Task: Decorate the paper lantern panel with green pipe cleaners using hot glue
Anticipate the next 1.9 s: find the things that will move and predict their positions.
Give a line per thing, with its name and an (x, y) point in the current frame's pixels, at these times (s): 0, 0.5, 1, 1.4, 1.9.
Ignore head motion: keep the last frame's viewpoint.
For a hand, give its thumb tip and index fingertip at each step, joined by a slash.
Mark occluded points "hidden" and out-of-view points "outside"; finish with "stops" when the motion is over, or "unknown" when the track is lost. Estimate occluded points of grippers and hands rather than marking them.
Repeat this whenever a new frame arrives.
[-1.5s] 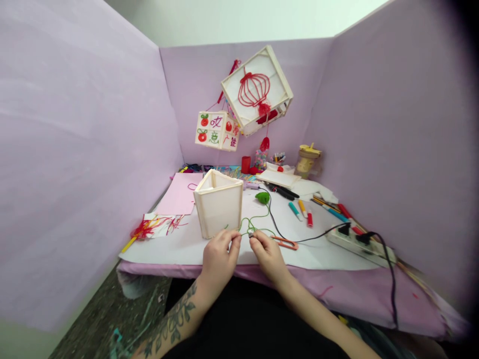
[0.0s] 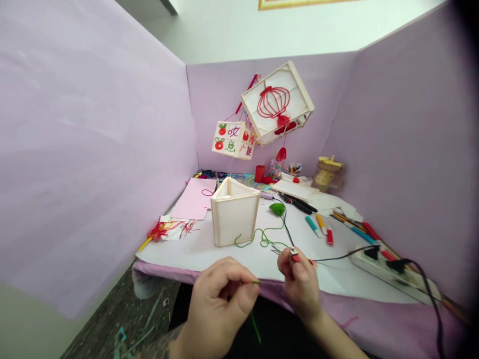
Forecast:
red lighter: (295, 256) (293, 259) (283, 257) (264, 261) (261, 264)
short green yarn piece: (253, 304) (251, 271) (239, 241) (244, 229) (249, 233)
left hand: (253, 283)/(254, 291) (255, 251)/(250, 254) (235, 228)/(228, 229) (239, 215)/(232, 216) (244, 219)/(237, 219)
right hand: (291, 258)/(286, 270) (289, 260)/(280, 274) (281, 258)/(275, 271) (262, 263)/(263, 275) (259, 265)/(260, 277)

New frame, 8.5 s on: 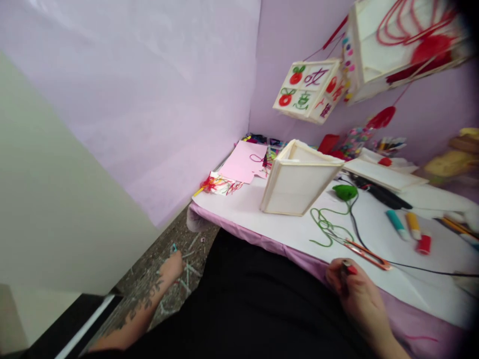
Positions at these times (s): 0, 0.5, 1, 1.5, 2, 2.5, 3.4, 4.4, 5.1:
red lighter: (349, 269) (345, 267) (345, 264) (351, 213) (385, 227) stops
short green yarn piece: hidden hidden (223, 165) (289, 214) (313, 216) (310, 222) (299, 214) (273, 223) (279, 222)
left hand: (189, 261)/(188, 262) (228, 188)/(227, 188) (221, 161)/(217, 166) (288, 204)/(279, 210) (318, 208)/(307, 213) (302, 213)/(294, 220) (280, 208)/(273, 203) (269, 216)/(269, 216) (265, 199)/(256, 190)
right hand: (350, 270)/(328, 267) (349, 272)/(327, 269) (347, 268)/(325, 262) (350, 220)/(348, 214) (309, 230)/(302, 224) (331, 223)/(321, 226) (334, 236)/(321, 226) (314, 230)/(314, 243) (295, 239)/(287, 244)

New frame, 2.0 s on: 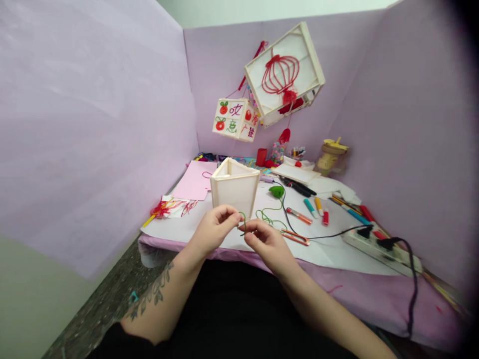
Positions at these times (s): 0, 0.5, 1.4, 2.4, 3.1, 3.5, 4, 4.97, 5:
short green yarn piece: (244, 222) (245, 227) (238, 223) (221, 236) (224, 234) (222, 231) (222, 233) (222, 239) (222, 239)
left hand: (244, 215)/(240, 221) (239, 222)/(236, 229) (222, 221)/(218, 218) (216, 231)/(217, 231) (206, 217)/(200, 210) (197, 215)/(189, 207) (192, 224)/(200, 220) (206, 219)/(195, 211) (206, 220)/(195, 211)
right hand: (242, 235)/(239, 231) (256, 225)/(252, 229) (261, 234)/(255, 228) (252, 233)/(255, 245) (241, 246)/(236, 252) (244, 245)/(237, 251) (260, 223)/(238, 236) (246, 250)/(243, 258) (247, 250)/(243, 258)

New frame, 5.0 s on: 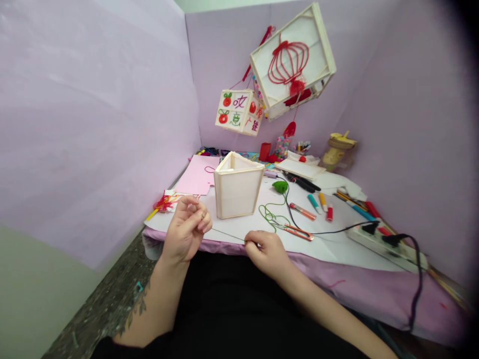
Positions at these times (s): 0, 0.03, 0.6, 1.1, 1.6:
short green yarn piece: (226, 233) (226, 233) (198, 231) (202, 232) (170, 229)
left hand: (210, 214)/(199, 205) (210, 214)/(199, 205) (189, 208)/(179, 199) (195, 211)/(186, 204) (179, 210)/(168, 203)
right hand: (250, 244)/(246, 252) (250, 244)/(246, 252) (242, 238)/(243, 242) (215, 243)/(213, 251) (220, 256)/(220, 267)

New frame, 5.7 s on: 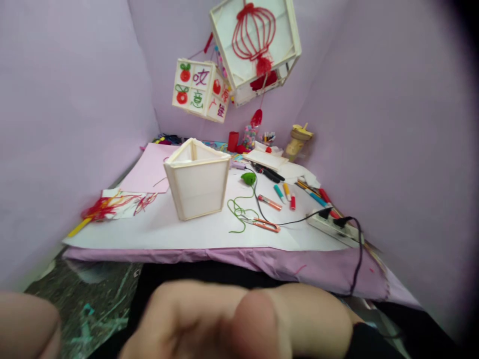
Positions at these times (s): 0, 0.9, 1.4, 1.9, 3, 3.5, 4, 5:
orange thread snips: (263, 224) (263, 224) (263, 224) (263, 224) (263, 224) (263, 224) (263, 224) (280, 216)
long green yarn strand: (239, 211) (239, 211) (239, 211) (239, 211) (239, 211) (239, 211) (239, 211) (210, 217)

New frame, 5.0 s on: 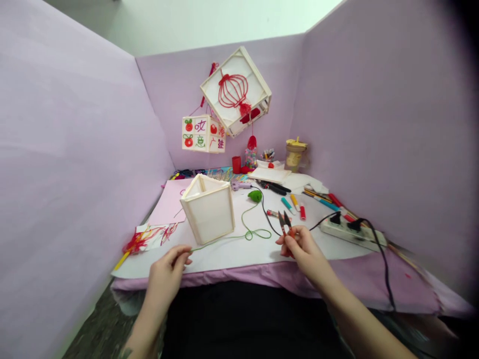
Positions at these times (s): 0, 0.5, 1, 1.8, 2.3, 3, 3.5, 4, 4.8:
orange thread snips: (287, 229) (281, 238) (251, 274) (234, 286) (231, 293) (235, 293) (238, 286) (261, 241) (275, 241)
long green yarn strand: (225, 238) (210, 244) (215, 244) (214, 255) (219, 262) (218, 260) (221, 267) (210, 247) (221, 248)
left hand: (186, 252)/(188, 249) (201, 252)/(203, 247) (213, 248)/(213, 248) (211, 254)/(214, 254) (219, 270)/(228, 259) (219, 275)/(228, 257) (221, 266)/(227, 274) (210, 249)/(217, 252) (221, 230)/(227, 231)
right hand: (287, 232)/(288, 235) (277, 242)/(273, 240) (251, 260)/(240, 274) (228, 265)/(225, 287) (224, 272)/(223, 297) (231, 269)/(225, 295) (236, 265)/(230, 289) (259, 244)/(257, 242) (229, 250)/(227, 246)

